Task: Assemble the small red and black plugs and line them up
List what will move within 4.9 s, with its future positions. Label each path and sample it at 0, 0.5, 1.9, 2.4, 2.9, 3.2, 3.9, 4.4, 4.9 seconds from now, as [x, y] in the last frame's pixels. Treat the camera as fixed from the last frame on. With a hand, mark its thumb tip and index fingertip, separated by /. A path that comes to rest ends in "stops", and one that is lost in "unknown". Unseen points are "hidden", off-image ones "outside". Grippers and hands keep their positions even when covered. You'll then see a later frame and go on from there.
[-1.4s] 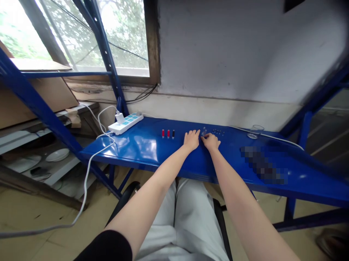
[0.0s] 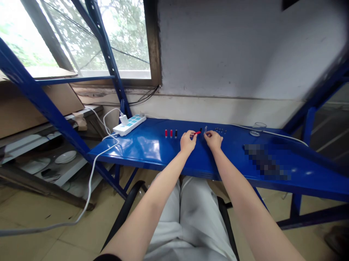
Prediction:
red plug sleeve: [197, 133] [197, 133] [197, 137] [198, 137] [188, 137] [182, 135] stops
left hand: [196, 135]/[196, 134] [192, 134]/[193, 133] [198, 136]/[198, 137] [196, 135]/[198, 134] [178, 133]/[179, 131] [169, 134]/[170, 133] [169, 134]/[170, 133] [184, 138]/[186, 138] [188, 140]/[190, 140]
right hand: [206, 135]/[205, 135] [204, 137]/[203, 138] [199, 137]/[200, 139] [197, 138]/[198, 140] [188, 141]/[189, 142] [181, 139]/[182, 139] [182, 140]/[183, 138] [207, 138]/[211, 135] [199, 134]/[200, 134]

